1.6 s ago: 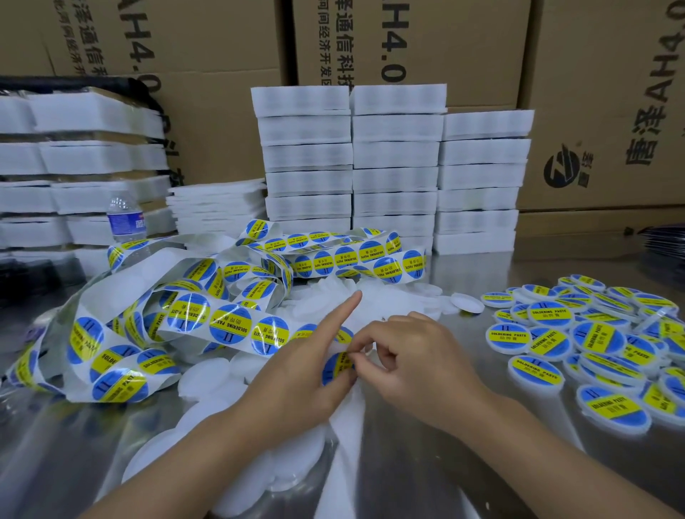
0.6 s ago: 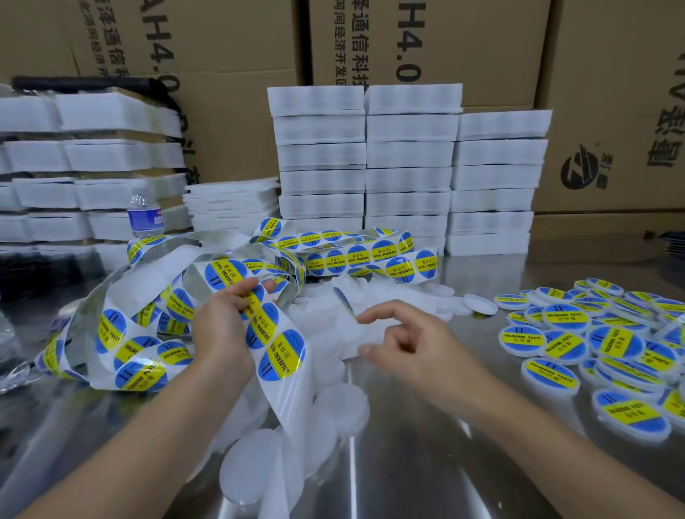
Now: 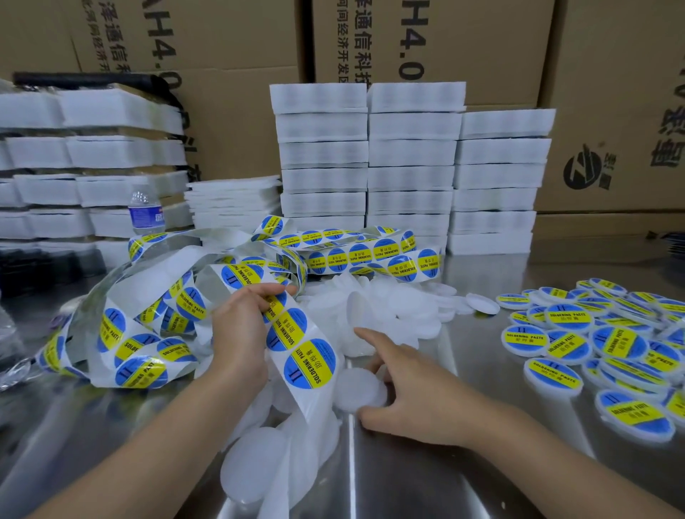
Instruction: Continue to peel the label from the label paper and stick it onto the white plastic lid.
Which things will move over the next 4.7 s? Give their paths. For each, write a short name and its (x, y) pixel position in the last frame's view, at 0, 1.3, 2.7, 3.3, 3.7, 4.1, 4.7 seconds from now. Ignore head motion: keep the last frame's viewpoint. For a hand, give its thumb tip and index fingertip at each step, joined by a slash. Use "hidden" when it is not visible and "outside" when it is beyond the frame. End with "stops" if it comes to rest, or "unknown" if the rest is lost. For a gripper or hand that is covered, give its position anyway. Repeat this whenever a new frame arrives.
long strip of label paper with blue and yellow stickers: (287, 329) (326, 314) (335, 316) (330, 311) (322, 307) (339, 315) (351, 329)
round white plastic lid: (359, 391) (378, 318) (375, 317) (369, 317) (364, 310) (382, 317) (392, 338)
round blue and yellow label: (359, 314) (410, 227) (375, 316) (369, 317) (365, 310) (382, 317) (392, 338)
round blue and yellow label: (310, 364) (400, 387) (418, 371) (412, 367) (408, 361) (426, 382) (447, 410)
left hand: (263, 317)/(284, 291) (352, 311)/(365, 326) (363, 324)/(373, 333) (358, 322)/(367, 331) (354, 314)/(363, 320) (379, 336)/(382, 343) (398, 373)/(391, 381)
right hand: (353, 411)/(347, 320) (369, 349)/(393, 248) (420, 281)/(394, 318) (421, 281)/(391, 314) (443, 275)/(413, 295) (379, 313)/(385, 311) (379, 321)/(415, 339)

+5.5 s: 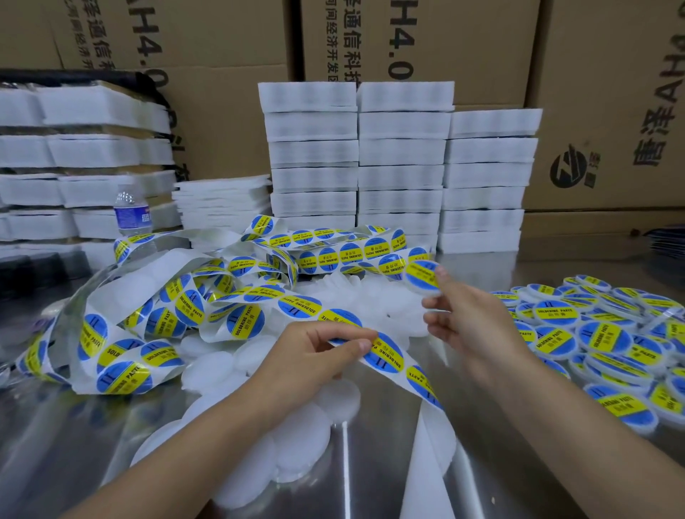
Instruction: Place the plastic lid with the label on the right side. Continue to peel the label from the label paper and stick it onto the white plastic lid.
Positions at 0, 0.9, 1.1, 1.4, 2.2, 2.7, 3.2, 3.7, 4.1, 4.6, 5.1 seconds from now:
long strip of label paper with blue and yellow stickers: (340, 322) (325, 323) (335, 329) (343, 336) (309, 306) (293, 311) (285, 308) (256, 303) (267, 306) (294, 322) (323, 344)
round white plastic lid: (424, 275) (474, 312) (484, 319) stops
round white plastic lid: (337, 399) (337, 399) (337, 399) (337, 399) (337, 399) (337, 399) (337, 399) (337, 399) (341, 397) (379, 332) (364, 329)
round blue and yellow label: (424, 386) (386, 393) (386, 407) (400, 415) (378, 373) (352, 375) (354, 355) (367, 301) (345, 295) (418, 241) (397, 238)
left hand: (373, 342)/(383, 332) (339, 336)/(322, 251) (344, 342)/(332, 262) (356, 344)/(353, 285) (308, 302)/(311, 263) (291, 308)/(287, 273) (280, 302)/(270, 274) (243, 289)/(244, 275) (259, 288)/(267, 277) (281, 317)/(318, 302) (342, 318)/(353, 331)
right hand: (437, 265)/(426, 291) (423, 289)/(419, 292) (358, 325)/(357, 311) (350, 342)/(343, 321) (364, 341)/(351, 324) (353, 364)/(336, 332) (352, 339)/(356, 333) (363, 325)/(364, 297) (319, 424)/(338, 307) (353, 347)/(410, 251) (345, 355)/(388, 256)

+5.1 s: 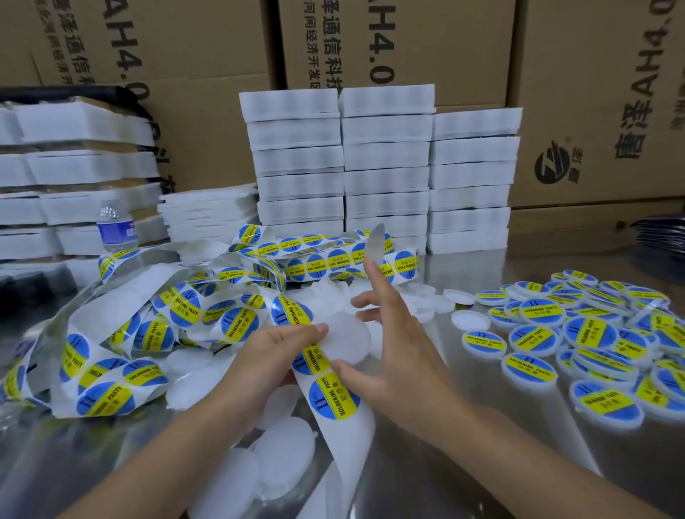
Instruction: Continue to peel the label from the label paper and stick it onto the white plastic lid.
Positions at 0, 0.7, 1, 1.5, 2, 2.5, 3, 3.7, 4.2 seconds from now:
long strip of label paper with blue and yellow stickers: (307, 355) (312, 353) (312, 354) (314, 357) (316, 360) (317, 360) (318, 360) (317, 362) (322, 372)
round white plastic lid: (345, 339) (335, 317) (334, 319) (341, 327) (344, 329) (346, 323) (345, 326) (345, 330) (349, 341)
round blue and yellow label: (375, 245) (339, 273) (351, 313) (347, 328) (345, 329) (350, 319) (347, 325) (345, 329) (350, 337)
left hand: (327, 327)/(337, 340) (327, 330)/(335, 338) (327, 330)/(336, 340) (328, 332)/(341, 340) (331, 334)/(344, 339) (335, 337)/(343, 343) (335, 340)/(344, 343) (334, 337)/(346, 342) (340, 354)/(339, 366)
right hand: (329, 366)/(364, 265) (345, 334)/(343, 283) (368, 291)/(357, 309) (379, 288)/(354, 316) (377, 290)/(354, 316) (385, 285)/(362, 308) (382, 287)/(358, 312) (377, 288)/(365, 299) (335, 337)/(330, 330)

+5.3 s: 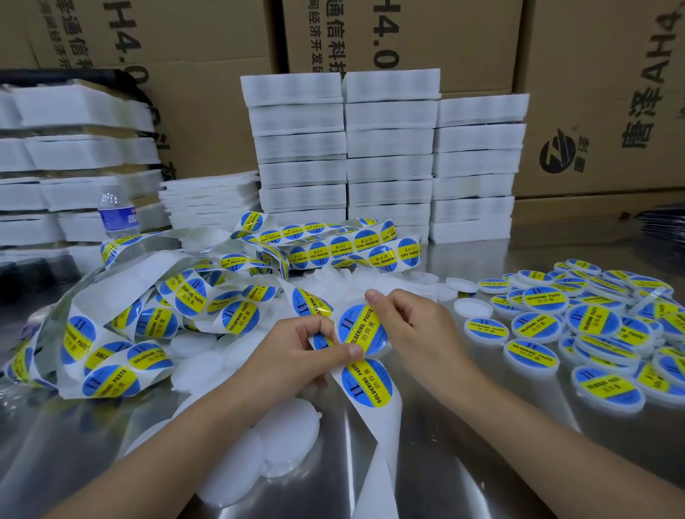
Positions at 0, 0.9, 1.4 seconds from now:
long strip of label paper with blue and yellow stickers: (330, 345) (307, 325) (298, 339)
round white plastic lid: (363, 329) (438, 311) (458, 333)
round blue and yellow label: (363, 329) (438, 311) (458, 333)
left hand: (367, 349)/(345, 351) (319, 323)/(323, 278) (302, 312)/(263, 243)
right hand: (367, 289)/(395, 329) (425, 308)/(433, 287) (452, 306)/(448, 286)

